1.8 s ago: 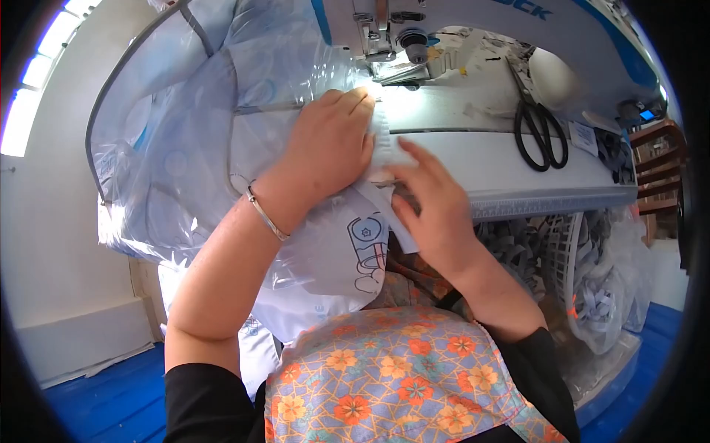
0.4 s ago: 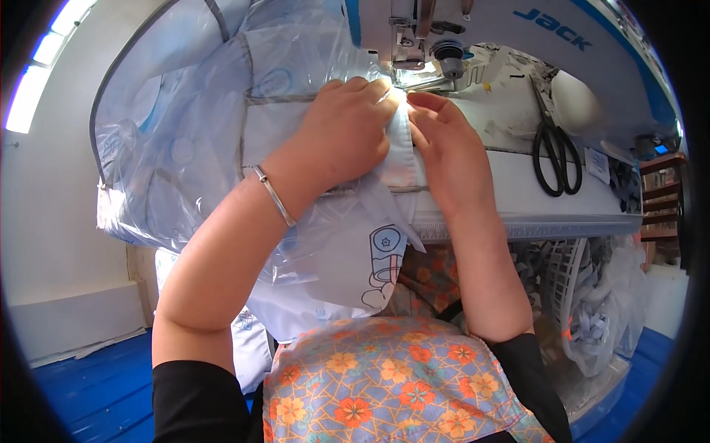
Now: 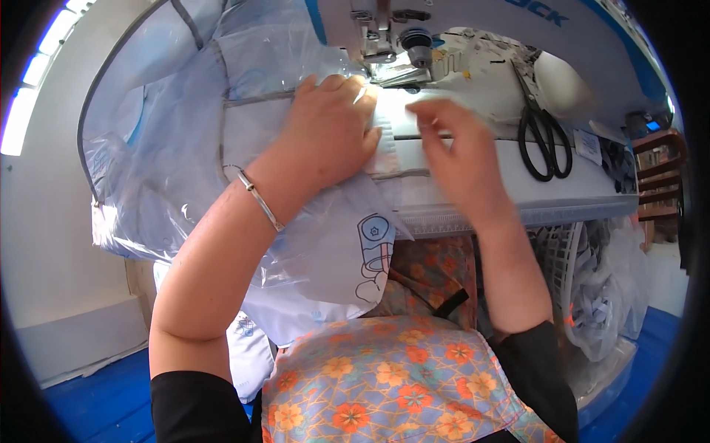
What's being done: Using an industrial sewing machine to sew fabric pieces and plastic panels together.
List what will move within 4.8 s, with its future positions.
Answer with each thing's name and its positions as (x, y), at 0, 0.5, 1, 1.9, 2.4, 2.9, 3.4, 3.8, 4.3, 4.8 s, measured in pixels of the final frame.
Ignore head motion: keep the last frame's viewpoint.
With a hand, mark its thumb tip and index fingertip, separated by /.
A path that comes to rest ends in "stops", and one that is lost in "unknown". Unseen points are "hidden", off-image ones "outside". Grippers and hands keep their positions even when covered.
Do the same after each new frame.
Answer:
white printed fabric cover with clear plastic panel: (227, 150) (230, 138) (227, 162) (228, 140) (232, 139) (236, 157) (227, 144) (232, 137) (232, 136) (231, 180)
left hand: (374, 127)/(372, 99) (372, 137)/(373, 102) (347, 159)/(350, 151) (355, 132)/(356, 125) (288, 188)/(307, 159) (360, 225)/(370, 210) (374, 190)/(373, 184) (373, 176)/(386, 152) (371, 141)/(379, 124) (196, 190)/(193, 175)
right hand: (416, 128)/(410, 114) (434, 56)/(442, 39) (406, 239)/(380, 223) (363, 194)/(343, 173) (357, 167)/(337, 140) (382, 257)/(365, 237) (398, 214)/(379, 196) (403, 218)/(381, 193) (385, 180)/(366, 153) (325, 228)/(318, 190)

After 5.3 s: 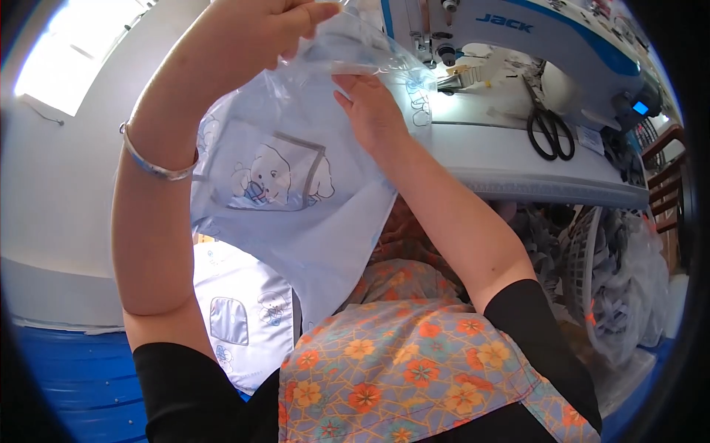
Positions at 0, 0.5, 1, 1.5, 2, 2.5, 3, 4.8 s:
white printed fabric cover with clear plastic panel: (294, 166) (311, 164) (319, 174) (331, 201) (329, 126) (305, 139) (318, 152) (312, 134)
left hand: (330, 13)/(299, 51) (375, 95)/(380, 83) (404, 131)/(405, 120) (397, 143)/(398, 132) (403, 133)/(405, 125) (369, 162)/(371, 152) (407, 180)/(407, 170) (332, 196)/(331, 168)
right hand: (337, 73)/(339, 65) (384, 206)/(381, 220) (356, 237)/(349, 228) (411, 268)/(399, 255) (397, 250)/(385, 236) (411, 211)/(394, 201) (407, 229)/(394, 211) (401, 133)/(381, 124)

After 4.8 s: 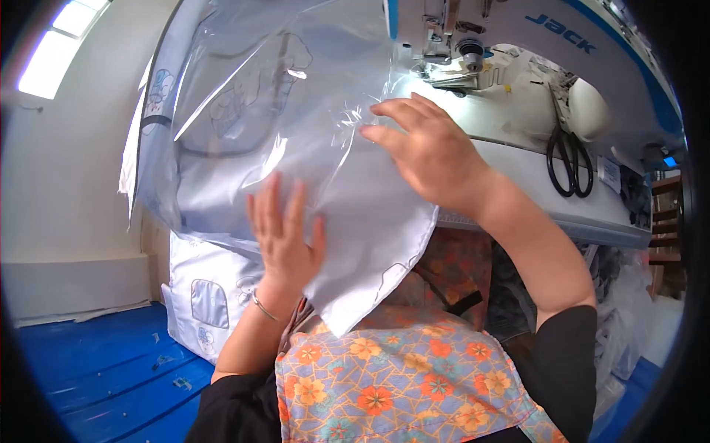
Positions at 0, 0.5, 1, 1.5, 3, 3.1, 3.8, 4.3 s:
white printed fabric cover with clear plastic panel: (288, 138) (276, 164) (269, 171) (282, 140) (322, 134) (322, 134) (300, 107) (285, 115)
gray strap strip: hidden hidden hidden hidden (602, 280) (602, 280) (421, 116) (303, 113)
left hand: (311, 213)/(310, 183) (235, 151)/(240, 162) (191, 111)/(200, 113) (423, 176)/(412, 150) (383, 166)/(391, 152) (384, 165)/(392, 152) (415, 140)/(419, 136) (399, 120)/(403, 119)
right hand: (401, 145)/(377, 132) (347, 168)/(326, 146) (373, 174)/(357, 173) (423, 237)/(418, 230) (601, 278)/(598, 284) (596, 278)/(594, 284) (324, 206)/(305, 188) (388, 170)/(402, 117)

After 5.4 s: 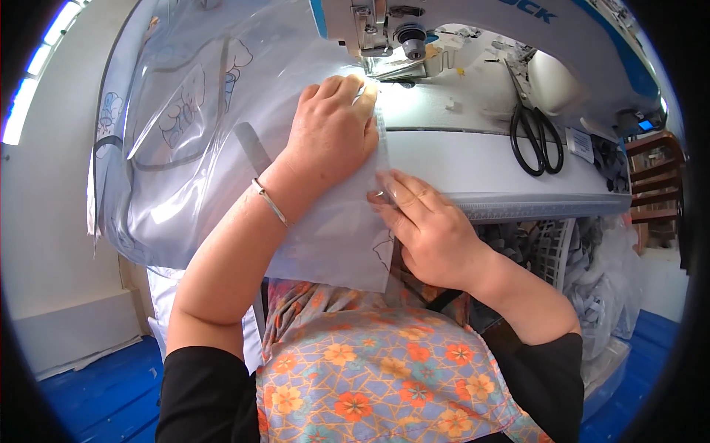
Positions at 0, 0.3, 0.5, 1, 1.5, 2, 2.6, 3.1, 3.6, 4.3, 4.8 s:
white printed fabric cover with clear plastic panel: (233, 144) (232, 144) (228, 143) (232, 119) (224, 99) (232, 105) (241, 113) (248, 105) (242, 107) (238, 103) (226, 95)
black-handled scissors: (530, 124) (530, 124) (530, 124) (530, 124) (530, 124) (530, 124) (544, 135) (465, 146) (517, 172) (539, 146) (539, 146)
gray strap strip: (255, 151) (273, 152) (268, 140) (271, 79) (270, 44) stops
left hand: (368, 118)/(370, 95) (373, 136)/(376, 111) (372, 141)/(373, 114) (368, 154)/(372, 121) (366, 126)/(371, 96) (348, 165)/(366, 140) (377, 170)/(381, 162) (371, 177)/(376, 165) (375, 256)/(394, 236) (368, 291)/(388, 269) (230, 154)/(247, 120)
right hand: (403, 230)/(380, 194) (396, 231)/(377, 197) (402, 238)/(380, 207) (400, 220)/(379, 198) (390, 189)/(371, 156) (414, 141)/(395, 130) (554, 157)/(554, 110) (469, 172)/(445, 147) (519, 204)/(511, 163) (406, 131)/(390, 116) (396, 141)/(371, 123)

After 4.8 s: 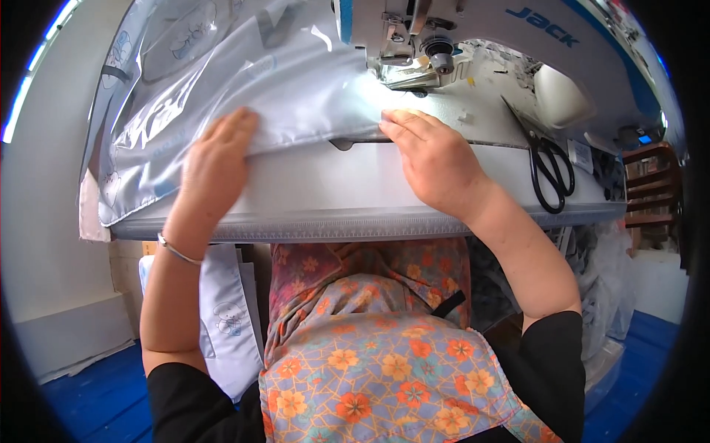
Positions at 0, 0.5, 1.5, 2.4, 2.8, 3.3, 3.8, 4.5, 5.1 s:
white printed fabric cover with clear plastic panel: (233, 89) (220, 80) (215, 125) (246, 183) (229, 143) (231, 133) (213, 145) (223, 137) (228, 109)
left hand: (234, 150)/(253, 116) (145, 180)/(159, 158) (372, 110)/(352, 92) (350, 76)/(336, 65) (365, 157)/(356, 139) (362, 174)/(366, 135) (367, 172)/(383, 123) (369, 140)/(382, 113) (353, 245)/(378, 183)
right hand: (408, 146)/(385, 126) (408, 145)/(388, 117) (306, 285)/(289, 270) (374, 274)/(362, 266) (370, 286)/(354, 282) (360, 294)/(340, 284) (333, 286)/(314, 279) (379, 227)/(364, 218) (394, 189)/(379, 177)

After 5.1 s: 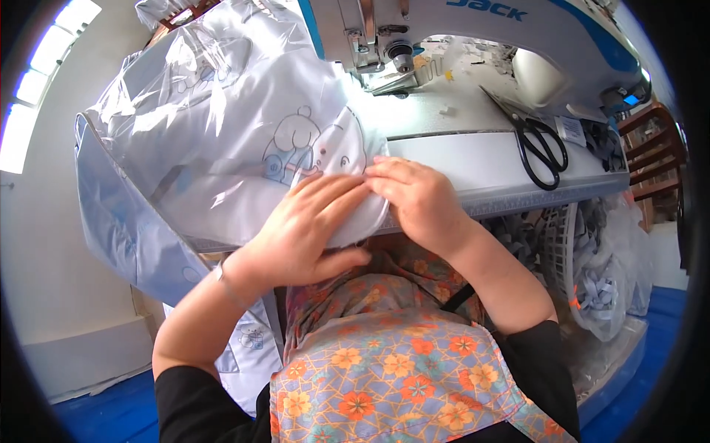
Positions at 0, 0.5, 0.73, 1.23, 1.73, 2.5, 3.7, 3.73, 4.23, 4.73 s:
white printed fabric cover with clear plastic panel: (227, 138) (216, 134) (213, 133) (217, 157) (214, 173) (170, 203) (218, 188) (223, 182) (250, 155) (245, 184)
gray strap loop with black buckle: hidden hidden hidden hidden hidden hidden hidden hidden (605, 165) (527, 131)
left hand: (355, 246)/(369, 187) (194, 214)/(204, 186) (203, 214)/(222, 181) (272, 270)/(283, 234) (372, 199)/(363, 197) (29, 283)/(24, 272) (369, 150)/(367, 126) (370, 149)/(367, 129) (355, 132)/(360, 116) (411, 171)/(436, 130)
right hand: (387, 190)/(371, 182) (380, 167)/(361, 155) (378, 150)/(362, 136) (372, 141)/(360, 114) (389, 162)/(376, 151) (222, 271)/(218, 264) (373, 259)/(360, 260) (374, 259)/(360, 260) (606, 168)/(608, 159) (560, 142)/(556, 132)

